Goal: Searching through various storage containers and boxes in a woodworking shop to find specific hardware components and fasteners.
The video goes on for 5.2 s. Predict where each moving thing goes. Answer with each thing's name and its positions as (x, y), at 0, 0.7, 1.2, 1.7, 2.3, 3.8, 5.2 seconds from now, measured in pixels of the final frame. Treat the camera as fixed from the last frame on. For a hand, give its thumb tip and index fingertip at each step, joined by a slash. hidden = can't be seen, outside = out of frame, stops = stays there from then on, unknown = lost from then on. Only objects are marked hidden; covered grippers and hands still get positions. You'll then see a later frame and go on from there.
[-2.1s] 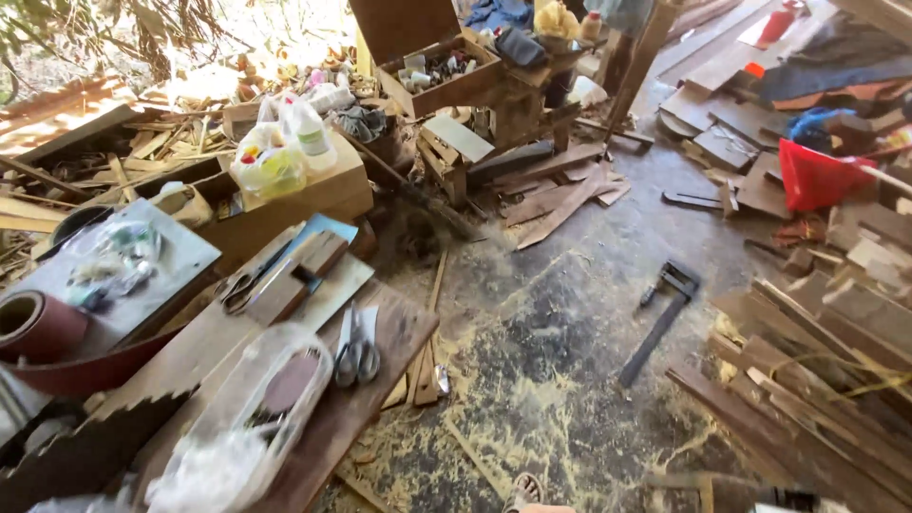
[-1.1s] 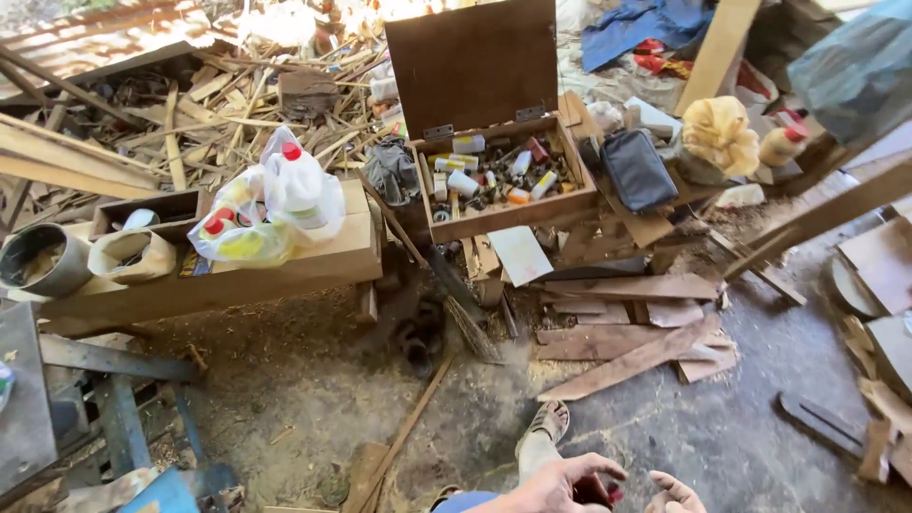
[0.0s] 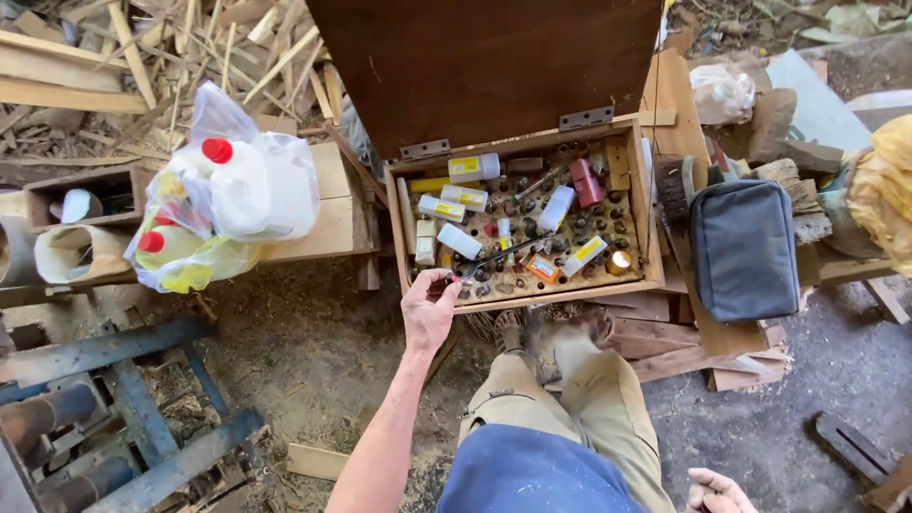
red-tipped router bit: (456, 281) hidden hidden hidden hidden hidden (529, 263)
black wrench: (506, 252) (506, 252) (506, 252) (506, 252) hidden (523, 255) (516, 279)
left hand: (457, 284)/(453, 278) (563, 294)/(565, 290) (554, 285)/(549, 297) (549, 290)/(542, 302) (557, 230)/(536, 216) (511, 262)/(509, 252) (468, 283)/(478, 270)
right hand: (702, 489)/(688, 469) (734, 429)/(718, 416) (738, 425)/(720, 412) (744, 414)/(728, 400) (751, 405)/(735, 392) (739, 395)/(725, 379) (717, 366)/(705, 376)

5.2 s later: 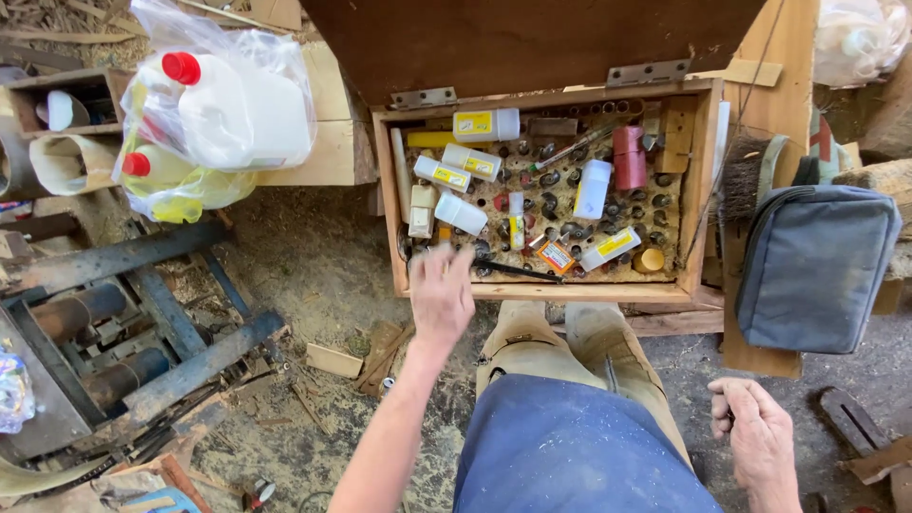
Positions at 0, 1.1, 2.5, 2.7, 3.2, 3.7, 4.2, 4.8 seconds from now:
metal collet nut: hidden hidden (735, 389) (724, 373) (725, 363) (708, 372) (717, 386) (709, 390)
steel-shank router bit: hidden hidden hidden hidden (698, 382) (676, 394) (668, 404) hidden
left hand: (460, 265)/(473, 252) (470, 211)/(466, 210) (524, 154)/(509, 149) (519, 140)/(512, 142) (713, 385)/(700, 367) (710, 374)/(683, 373) (707, 377)/(685, 376) (579, 255)/(596, 233)
right hand: (726, 384)/(708, 391) (711, 387)/(698, 385) (730, 393)/(724, 368) (728, 380)/(725, 350) (724, 373)/(722, 344) (719, 384)/(715, 359) (726, 396)/(714, 360) (717, 395)/(716, 372)

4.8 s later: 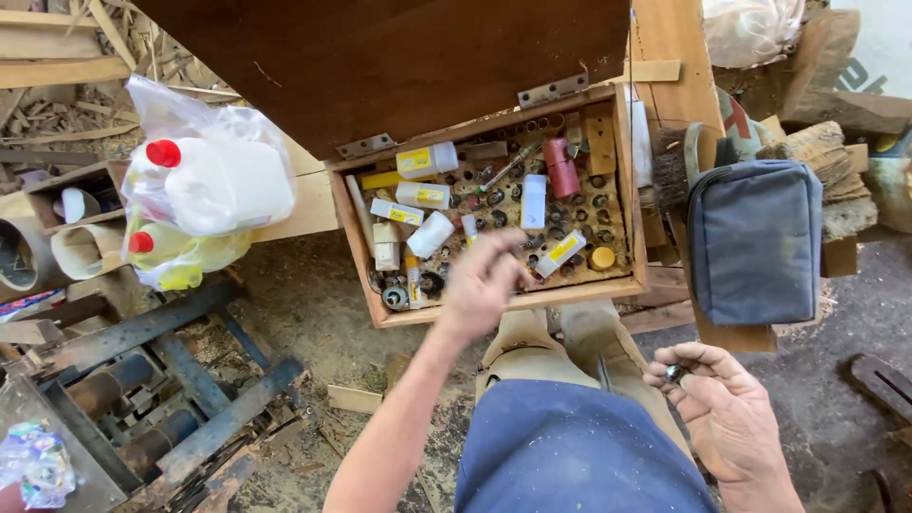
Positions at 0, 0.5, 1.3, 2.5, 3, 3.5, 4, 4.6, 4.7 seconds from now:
metal collet nut: (674, 373) (690, 379) (696, 375) (702, 379) (691, 381) (671, 384) (653, 388) (650, 396) (649, 397)
large translucent case with yellow label: (426, 160) (426, 160) (422, 158) (357, 171) (491, 185) stops
cream plastic case: (386, 247) (386, 247) (386, 247) (386, 247) (386, 247) (386, 247) (386, 247) (359, 249) (367, 248)
left hand: (518, 263)/(532, 241) (453, 176)/(448, 168) (462, 178)/(457, 173) (369, 180)/(352, 169) (396, 219)/(402, 199) (391, 226)/(389, 214) (362, 276)/(362, 266) (362, 261)/(354, 250) (371, 261)/(363, 252)
right hand: (682, 377)/(677, 355) (696, 379)/(690, 359) (698, 373)/(693, 349) (701, 376)/(696, 348) (690, 378)/(683, 350) (668, 381)/(662, 353) (652, 387)/(645, 359) (649, 395)/(644, 367) (648, 396)/(643, 368)

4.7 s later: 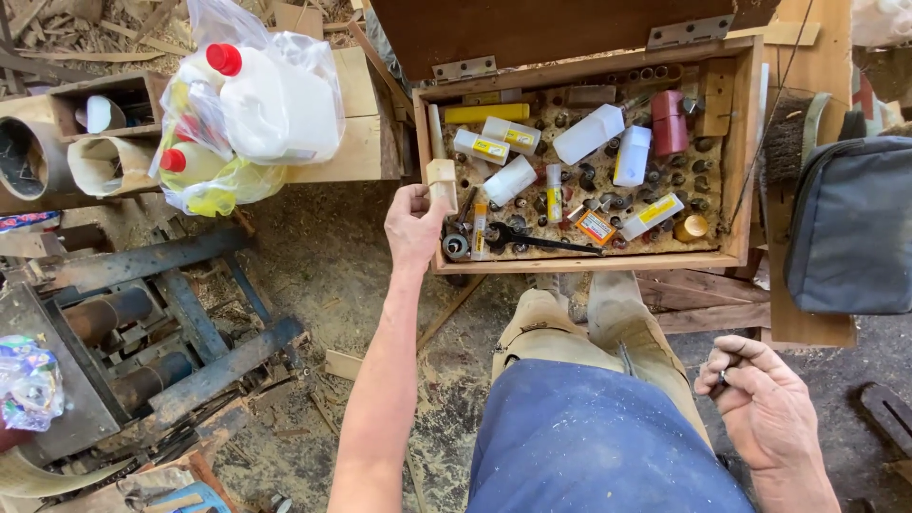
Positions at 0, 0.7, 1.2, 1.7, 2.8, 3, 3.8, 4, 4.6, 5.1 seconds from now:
metal collet nut: (724, 376) (725, 383) (726, 383) (742, 383) (744, 367) (748, 368) (742, 369) (750, 369) (749, 359) (741, 352)
slim clear case with yellow label: (480, 147) (480, 147) (480, 147) (490, 150) (453, 116) stops
medium clear case with yellow label: (512, 135) (512, 135) (512, 135) (512, 135) (512, 135) (530, 127) (507, 144) (525, 144) (510, 153) (498, 159)
cream plastic case: (442, 185) (461, 189) stops
left hand: (444, 200)/(433, 191) (463, 245)/(465, 245) (470, 202)/(447, 187) (478, 163)/(482, 127) (491, 154)/(508, 123) (506, 140)/(510, 119) (520, 153)/(509, 139) (516, 145)/(509, 157) (538, 128)/(535, 131) (551, 241)/(545, 251)
right hand: (722, 376)/(721, 345) (725, 380)/(726, 350) (727, 381)/(725, 352) (739, 379)/(738, 350) (743, 363)/(738, 336) (746, 364)/(742, 337) (741, 364)/(739, 339) (749, 366)/(747, 339) (756, 356)/(757, 337) (740, 350)/(747, 341)

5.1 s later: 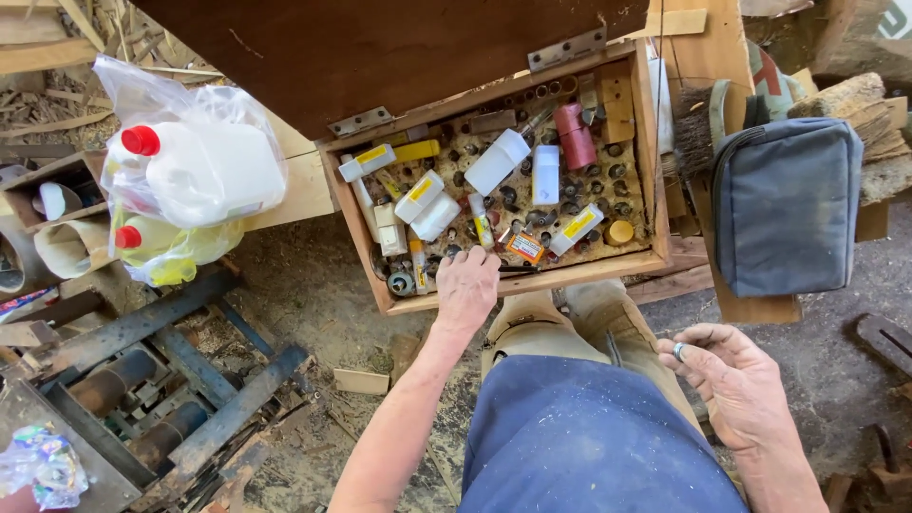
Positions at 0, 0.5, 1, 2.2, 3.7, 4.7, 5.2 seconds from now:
metal collet nut: (680, 351) (679, 344) (680, 344) (714, 348) (649, 366) (665, 377) (671, 373)
black wrench: (516, 269) (510, 269) (521, 277) (630, 183) stops
small dark router bit: hidden hidden hidden hidden (587, 382) (556, 405) (485, 263)
left hand: (491, 261)/(487, 271) (478, 267)/(484, 266) (490, 282)/(498, 284) (582, 178)/(587, 195) (605, 396)/(605, 386) (562, 422)/(592, 407) (490, 269)/(490, 262)
right hand: (678, 350)/(684, 338) (685, 344)/(689, 337) (685, 344)/(689, 337) (718, 350)/(721, 340) (656, 380)/(643, 351) (669, 388)/(656, 361) (680, 385)/(666, 360)

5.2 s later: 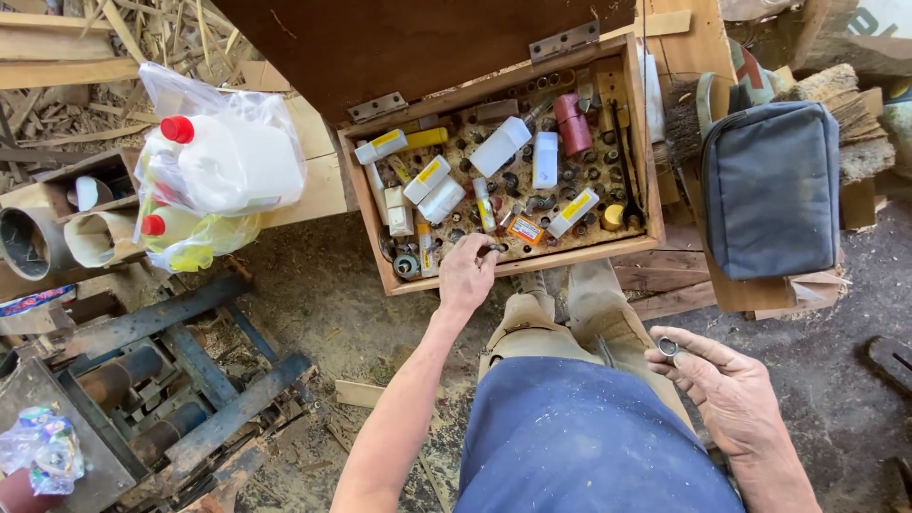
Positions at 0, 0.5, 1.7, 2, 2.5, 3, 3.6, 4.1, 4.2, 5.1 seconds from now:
red-tipped router bit: (503, 224) (503, 224) (524, 239) (521, 237) (513, 230) (506, 225) stops
medium clear case with yellow label: (426, 178) (426, 178) (426, 178) (426, 178) (426, 178) (426, 178) (436, 172) (445, 185) (448, 189) (439, 209)
left hand: (493, 253)/(493, 247) (506, 251)/(506, 250) (525, 249)/(523, 240) (527, 245)/(524, 240) (547, 250)/(543, 252) (406, 247)/(409, 238) (431, 199)/(427, 164) (448, 216)/(429, 174) (443, 214)/(432, 181) (455, 233)/(431, 203)

